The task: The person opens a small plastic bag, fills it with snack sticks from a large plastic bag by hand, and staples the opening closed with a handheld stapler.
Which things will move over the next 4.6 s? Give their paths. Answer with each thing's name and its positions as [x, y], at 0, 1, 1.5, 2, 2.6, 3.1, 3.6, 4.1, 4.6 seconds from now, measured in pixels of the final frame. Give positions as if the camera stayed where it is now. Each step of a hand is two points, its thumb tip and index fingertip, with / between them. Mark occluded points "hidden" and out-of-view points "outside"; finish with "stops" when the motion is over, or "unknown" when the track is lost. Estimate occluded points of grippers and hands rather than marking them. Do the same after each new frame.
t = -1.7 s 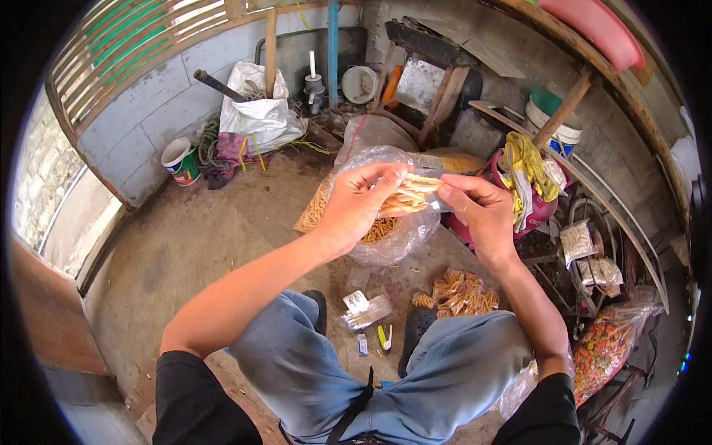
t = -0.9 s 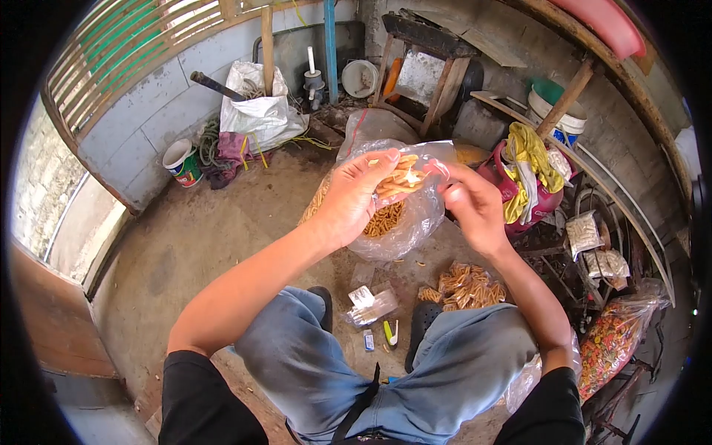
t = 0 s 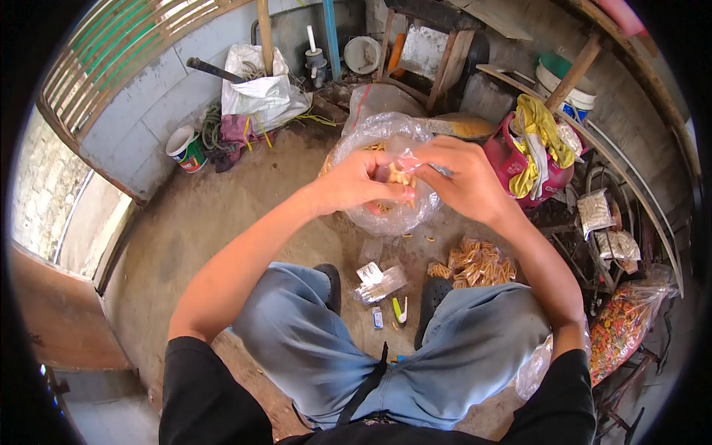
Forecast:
small clear plastic bag of snack sticks: [398, 178] [362, 182] [365, 181] [356, 180] [381, 182] [395, 184] [392, 183] [398, 185] [404, 184]
few long curved yellow snack sticks: hidden hidden hidden [389, 180] [421, 119] [422, 152] [418, 146] [419, 150] [412, 148]
left hand: [411, 194]/[414, 183] [368, 193]/[368, 191] [367, 194]/[366, 191] [360, 192]/[360, 187] [393, 197]/[393, 190] [410, 206]/[413, 188] [407, 203]/[410, 189] [406, 205]/[409, 187] [412, 203]/[406, 198]
right hand: [419, 168]/[409, 156] [382, 201]/[381, 198] [380, 202]/[379, 201] [384, 180]/[387, 183] [434, 120]/[419, 115] [429, 163]/[423, 148] [433, 159]/[429, 141] [441, 151]/[448, 139] [441, 149]/[448, 143]

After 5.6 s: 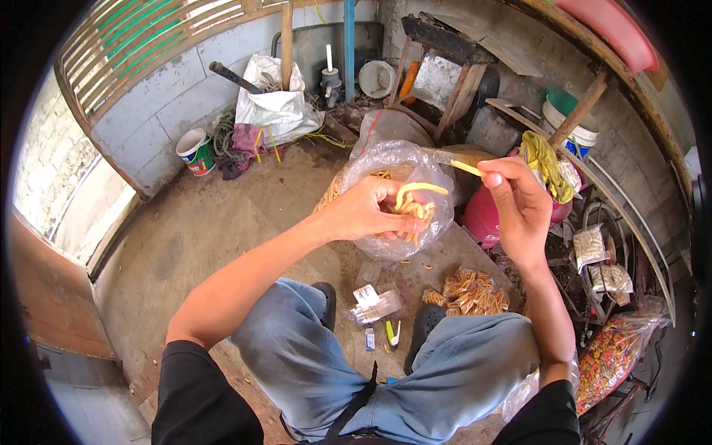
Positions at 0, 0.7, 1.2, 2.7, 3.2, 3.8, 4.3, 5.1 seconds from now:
small clear plastic bag of snack sticks: [413, 211] [412, 215] [413, 212] [409, 220] [413, 228] [402, 211] [401, 205] [406, 211]
few long curved yellow snack sticks: [421, 188] [407, 208] [412, 202] hidden hidden hidden hidden hidden
left hand: [423, 224]/[425, 212] [421, 240]/[424, 221] [418, 236]/[422, 215] [418, 221]/[421, 214] [417, 212]/[420, 214] [408, 188]/[410, 188] [405, 173]/[407, 174] [420, 227]/[424, 215]
right hand: [487, 177]/[481, 168] [427, 209]/[424, 200] [442, 207]/[441, 195] [439, 216]/[428, 201] [434, 218]/[437, 217] [431, 202]/[423, 197] [429, 198]/[423, 190] [428, 212]/[422, 200]

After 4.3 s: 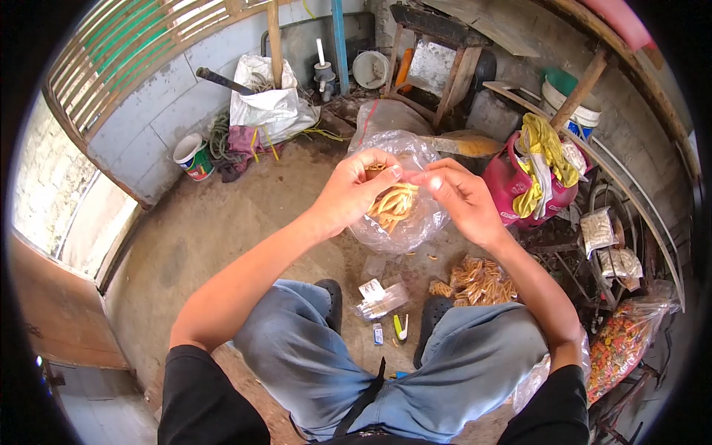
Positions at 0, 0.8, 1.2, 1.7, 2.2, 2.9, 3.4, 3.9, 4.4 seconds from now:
small clear plastic bag of snack sticks: [394, 201] [399, 207] [398, 213] [402, 210] [393, 199] [366, 190] [366, 188] [376, 196] [407, 213]
short yellow snack stick pieces: hidden hidden hidden hidden hidden hidden hidden [416, 124] [439, 175]
left hand: [396, 167]/[399, 168] [415, 224]/[419, 211] [411, 223]/[412, 214] [416, 219]/[418, 205] [395, 175]/[403, 182] [359, 164]/[374, 173] [362, 164]/[378, 171] [376, 172]/[391, 176] [411, 245]/[427, 206]
right hand: [423, 192]/[415, 184] [423, 208]/[416, 195] [419, 212]/[414, 200] [429, 199]/[426, 195] [422, 168]/[422, 166] [379, 221]/[375, 219] [377, 224]/[378, 223] [419, 133]/[415, 134] [445, 191]/[435, 175]

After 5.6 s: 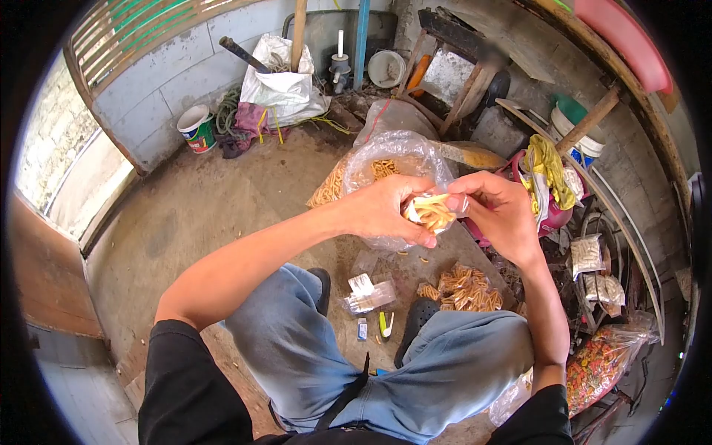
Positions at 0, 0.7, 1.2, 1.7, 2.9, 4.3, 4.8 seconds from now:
small clear plastic bag of snack sticks: [431, 212] [430, 204] [426, 221] [420, 223] [366, 179] [381, 191] [409, 218]
single yellow snack stick: hidden hidden hidden hidden hidden [407, 142] [440, 190]
left hand: [431, 248]/[439, 214] [440, 234]/[438, 213] [435, 178]/[447, 220] [432, 179]/[447, 216] [378, 200]/[381, 183] [384, 216]/[389, 199] [409, 247]/[429, 219]
right hand: [454, 201]/[448, 191] [452, 187]/[450, 183] [445, 189]/[438, 184] [441, 198]/[434, 192] [397, 148]/[405, 160] [409, 137]/[411, 133] [458, 184]/[461, 176]

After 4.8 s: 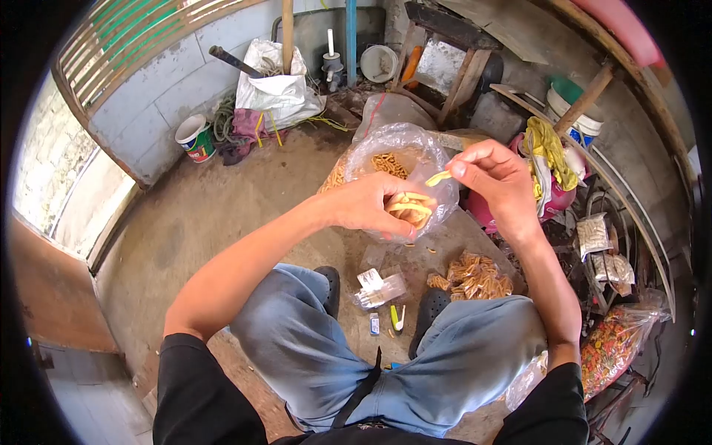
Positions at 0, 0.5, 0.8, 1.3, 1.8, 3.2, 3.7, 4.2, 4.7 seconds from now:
small clear plastic bag of snack sticks: [411, 208] [411, 207] [404, 202] [416, 196] [419, 173] [441, 188] [439, 183] [432, 180] [439, 184]
left hand: [413, 237]/[431, 208] [407, 236]/[424, 211] [417, 221]/[430, 200] [423, 198]/[435, 185] [421, 149]/[421, 161] [438, 151]/[443, 152] [439, 147]/[443, 143] [431, 142]/[432, 144] [436, 144]/[438, 151]
right hand: [456, 170]/[458, 162] [434, 195]/[428, 189] [430, 204]/[427, 191] [444, 194]/[449, 182] [442, 156]/[439, 148] [459, 160]/[446, 160] [459, 149]/[445, 154] [450, 157]/[442, 152] [458, 161]/[451, 147]

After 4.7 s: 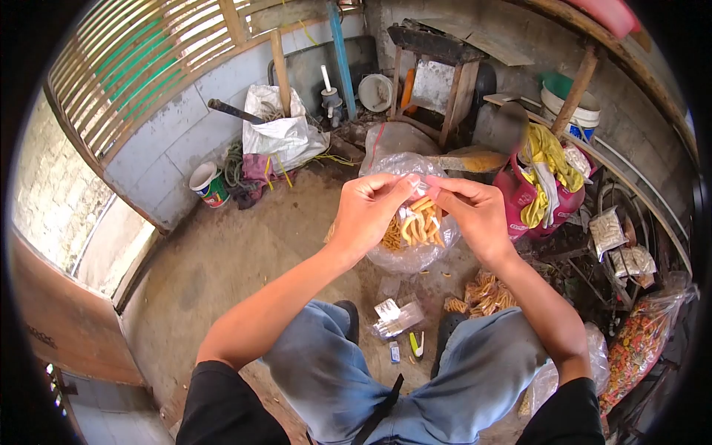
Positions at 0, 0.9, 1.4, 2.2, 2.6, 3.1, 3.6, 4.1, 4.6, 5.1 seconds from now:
small clear plastic bag of snack sticks: [421, 219] [415, 218] [427, 219] [435, 221] [439, 229] [436, 235] [423, 233] [421, 240] [417, 238] [425, 234]
left hand: [412, 182]/[417, 187] [414, 180]/[418, 180] [422, 190]/[421, 182] [414, 204]/[439, 189] [413, 218]/[438, 202] [433, 199]/[434, 204] [423, 210]/[422, 204] [427, 215]/[427, 209] [423, 208]/[425, 209] [422, 204]/[425, 193]
right hand: [436, 194]/[429, 180] [435, 197]/[426, 188] [437, 191]/[433, 189] [447, 187]/[439, 182] [447, 195]/[438, 189] [441, 206]/[434, 193] [439, 202]/[433, 199] [435, 211]/[429, 208] [441, 211]/[432, 204] [454, 220]/[440, 202]

